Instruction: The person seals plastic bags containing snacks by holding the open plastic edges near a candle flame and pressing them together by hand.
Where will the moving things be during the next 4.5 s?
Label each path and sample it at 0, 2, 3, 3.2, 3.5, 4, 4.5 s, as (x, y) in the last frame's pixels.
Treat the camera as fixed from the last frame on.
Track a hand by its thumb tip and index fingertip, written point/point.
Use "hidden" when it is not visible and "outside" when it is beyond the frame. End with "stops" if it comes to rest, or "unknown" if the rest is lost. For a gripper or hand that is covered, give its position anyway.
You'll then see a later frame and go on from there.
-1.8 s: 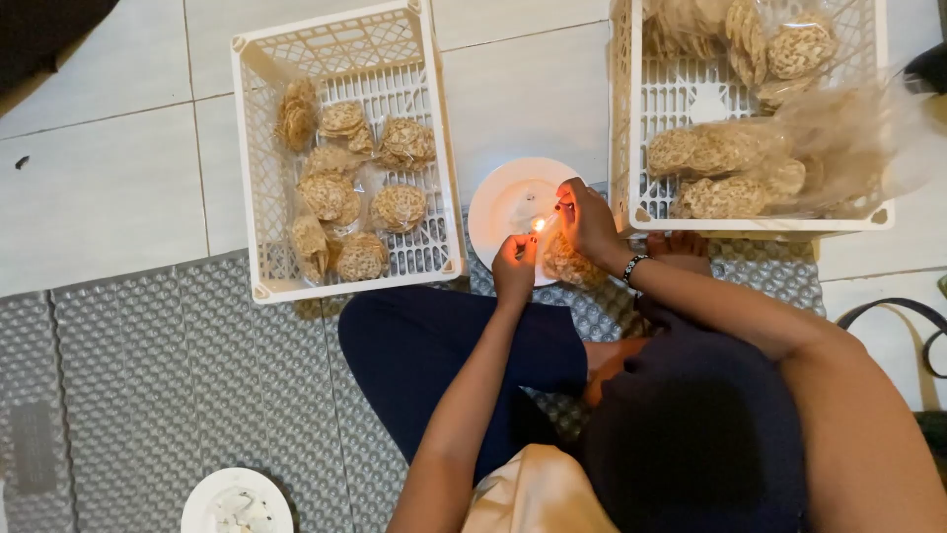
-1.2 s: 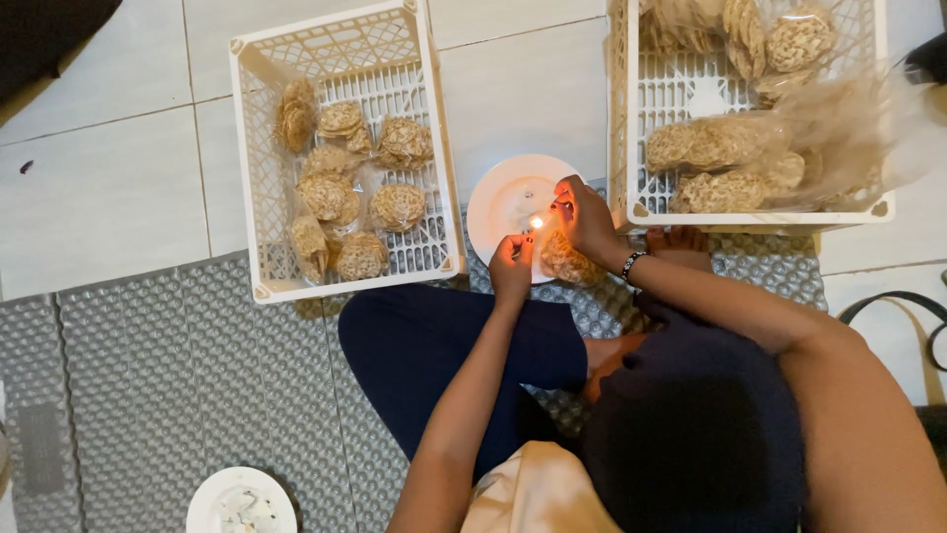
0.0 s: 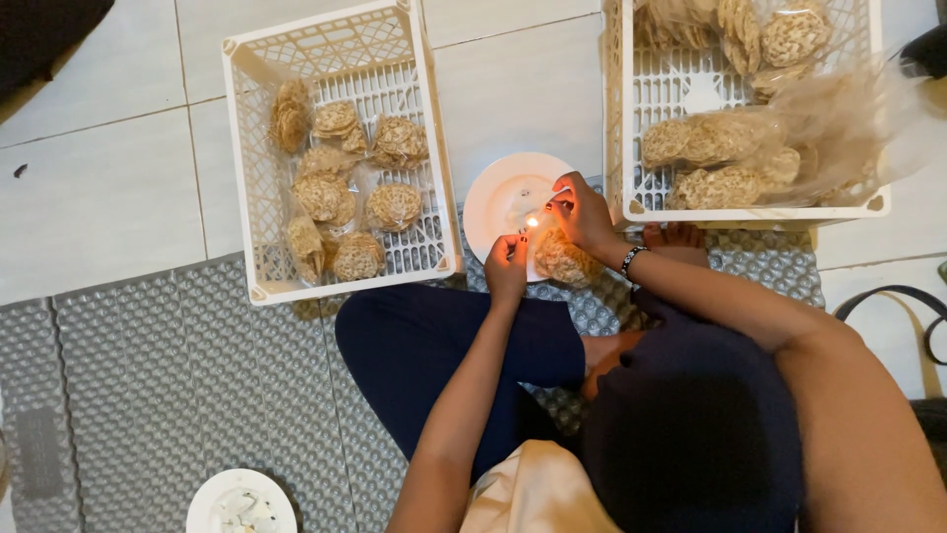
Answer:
clear plastic bag of round crackers: (562, 255) (566, 250) (565, 253) (565, 253) (570, 255) (581, 263) (578, 266)
left hand: (523, 240)/(524, 243) (526, 234)/(527, 238) (524, 244)/(527, 247) (525, 244)/(527, 246) (530, 248)/(532, 251) (553, 251)/(546, 246) (562, 254)/(543, 233)
right hand: (553, 207)/(557, 191) (559, 199)/(563, 184) (554, 205)/(559, 188) (555, 204)/(559, 188) (561, 210)/(561, 198) (584, 230)/(582, 225) (581, 239)/(583, 232)

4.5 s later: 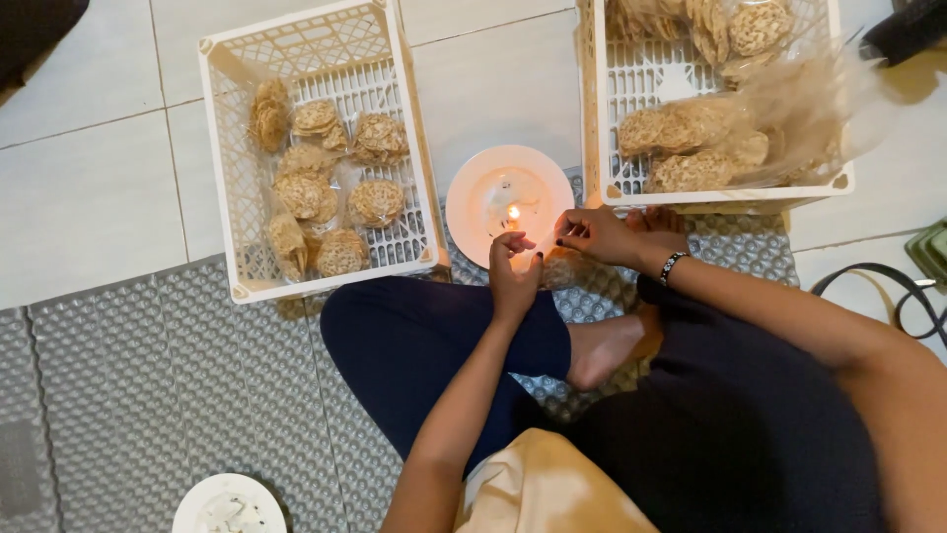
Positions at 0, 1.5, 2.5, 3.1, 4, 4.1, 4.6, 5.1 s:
left hand: (543, 256)/(524, 236) (509, 250)/(513, 259) (557, 258)/(520, 231) (568, 265)/(530, 226) (553, 254)/(551, 247) (564, 261)/(541, 234) (549, 253)/(524, 227) (553, 246)/(546, 233)

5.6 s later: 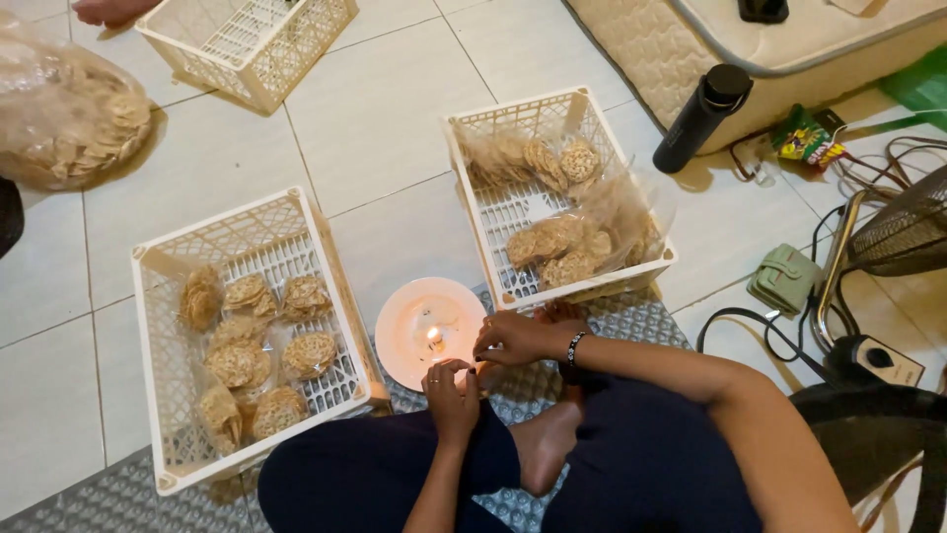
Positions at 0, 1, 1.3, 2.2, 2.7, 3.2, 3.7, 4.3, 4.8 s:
left hand: (471, 372)/(468, 369) (474, 368)/(472, 374) (472, 368)/(471, 373) (473, 370)/(472, 373) (474, 373)/(471, 378) (465, 372)/(458, 379) (462, 380)/(456, 385) stops
right hand: (481, 357)/(481, 361) (480, 358)/(482, 358) (473, 344)/(481, 340) (472, 362)/(481, 360) (477, 343)/(488, 344) (480, 336)/(486, 335) (473, 361)/(468, 346) (466, 362)/(470, 360) (476, 333)/(477, 336)

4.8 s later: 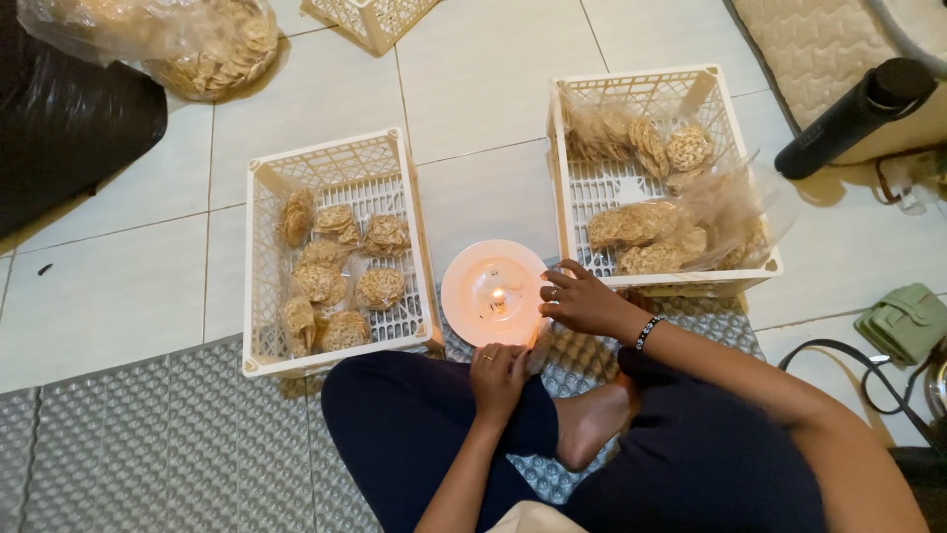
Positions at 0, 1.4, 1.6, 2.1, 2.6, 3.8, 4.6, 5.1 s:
left hand: (528, 350)/(521, 355) (522, 353)/(515, 342) (523, 351)/(522, 348) (508, 344)/(508, 343) (498, 336)/(494, 330) (492, 323)/(492, 323) (489, 322)/(487, 320) (485, 323)/(485, 323)
right hand: (547, 307)/(549, 310) (532, 343)/(538, 339) (528, 346)/(536, 342) (526, 336)/(534, 330) (524, 311)/(522, 312) (538, 298)/(524, 305) (530, 305)/(523, 303) (527, 308)/(521, 306)

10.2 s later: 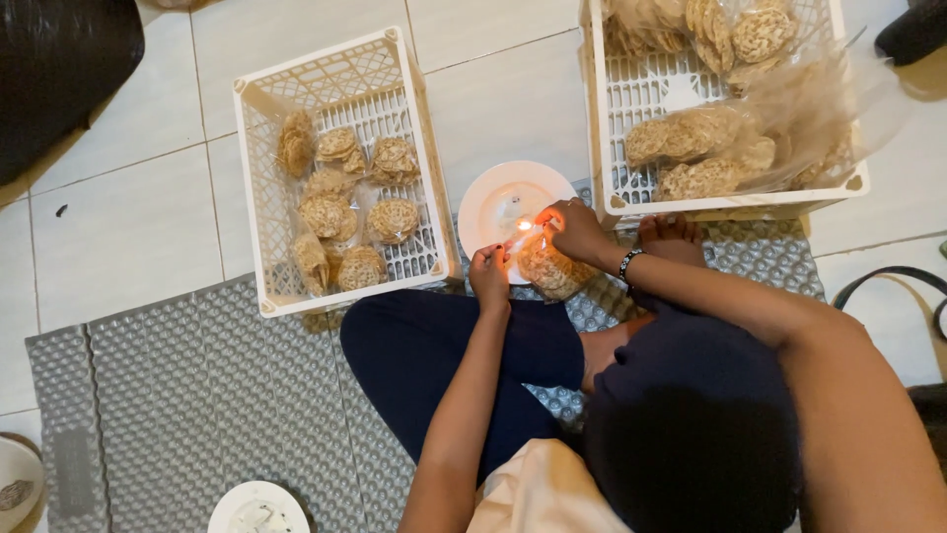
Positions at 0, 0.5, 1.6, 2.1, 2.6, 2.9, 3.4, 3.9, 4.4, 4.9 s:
left hand: (501, 248)/(500, 245) (503, 255)/(503, 252) (530, 264)/(501, 251) (533, 270)/(503, 243) (536, 268)/(523, 262) (540, 269)/(509, 247) (549, 266)/(526, 243) (552, 264)/(535, 242) (542, 251)/(538, 249) (544, 252)/(538, 248)
right hand: (545, 227)/(541, 225) (548, 234)/(547, 231) (545, 254)/(552, 251) (546, 256)/(551, 252) (546, 255)/(547, 252) (547, 257)/(545, 252) (547, 258)/(545, 252) (548, 258)/(548, 253) (547, 251)/(544, 246) (547, 252)/(546, 245)

